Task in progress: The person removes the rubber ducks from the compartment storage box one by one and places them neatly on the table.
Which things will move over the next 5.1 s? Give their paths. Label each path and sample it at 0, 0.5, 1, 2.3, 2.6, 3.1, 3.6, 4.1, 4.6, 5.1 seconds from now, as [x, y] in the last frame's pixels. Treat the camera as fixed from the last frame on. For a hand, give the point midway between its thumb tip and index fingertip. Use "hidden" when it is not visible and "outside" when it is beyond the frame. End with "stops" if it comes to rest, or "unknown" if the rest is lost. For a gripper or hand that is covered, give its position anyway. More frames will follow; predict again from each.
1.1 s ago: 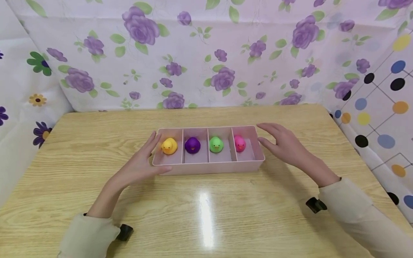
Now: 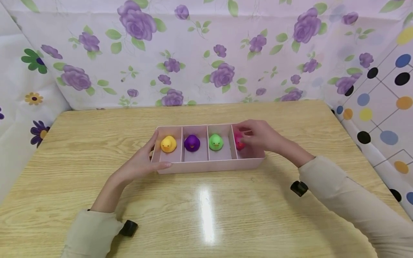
pink rubber duck: [239, 141] [239, 141] [239, 142] [240, 141] [240, 141] [241, 139] [242, 136] [244, 131] [246, 125] [252, 120]
right hand: [234, 133] [231, 138] [233, 141] [234, 141] [233, 140] [234, 138] [239, 133] [241, 128] [242, 123] [248, 118]

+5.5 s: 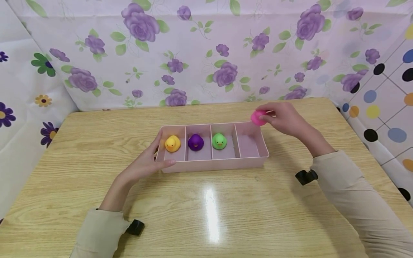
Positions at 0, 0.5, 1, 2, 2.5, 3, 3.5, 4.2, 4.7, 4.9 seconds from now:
pink rubber duck: [259, 118] [263, 117] [265, 120] [265, 127] stops
right hand: [255, 115] [259, 115] [260, 117] [261, 123] [261, 124] [265, 120] [266, 120] [256, 124] [245, 128] [242, 130]

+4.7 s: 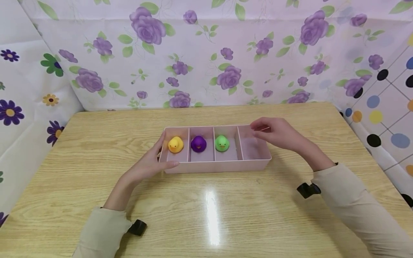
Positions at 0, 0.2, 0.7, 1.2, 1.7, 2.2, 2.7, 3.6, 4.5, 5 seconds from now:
right hand: [248, 131] [245, 132] [236, 132] [227, 135] [220, 136] [217, 143] [217, 143] [216, 144] [217, 141] [219, 135]

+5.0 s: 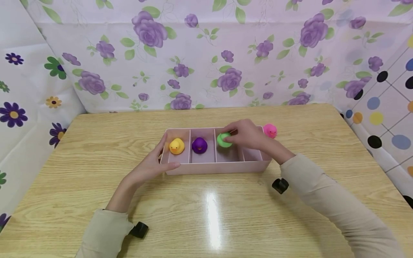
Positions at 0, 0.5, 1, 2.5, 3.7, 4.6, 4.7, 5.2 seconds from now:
green rubber duck: [224, 140] [228, 136] [236, 131] [263, 122] [278, 122] [284, 130] stops
right hand: [219, 137] [223, 133] [231, 127] [257, 117] [273, 117] [278, 125] stops

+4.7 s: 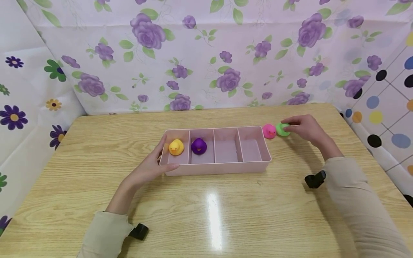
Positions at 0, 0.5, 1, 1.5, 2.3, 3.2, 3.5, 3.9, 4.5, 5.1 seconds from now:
right hand: [278, 126] [279, 127] [279, 127] [281, 117] [253, 120] [222, 131] [215, 130] [204, 135] [195, 138] [192, 142]

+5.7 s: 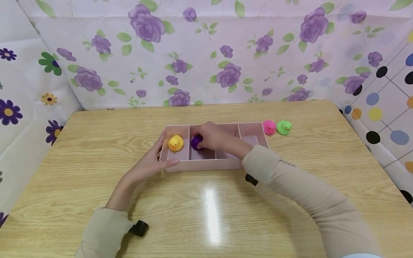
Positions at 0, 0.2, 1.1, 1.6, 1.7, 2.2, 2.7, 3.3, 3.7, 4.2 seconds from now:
purple rubber duck: [197, 143] [198, 143] [198, 143] [198, 140] [198, 139] [203, 137] [210, 131] [223, 126] [232, 123] [243, 122]
right hand: [194, 143] [194, 144] [192, 141] [192, 139] [193, 138] [199, 134] [206, 129] [220, 124] [229, 121] [240, 120]

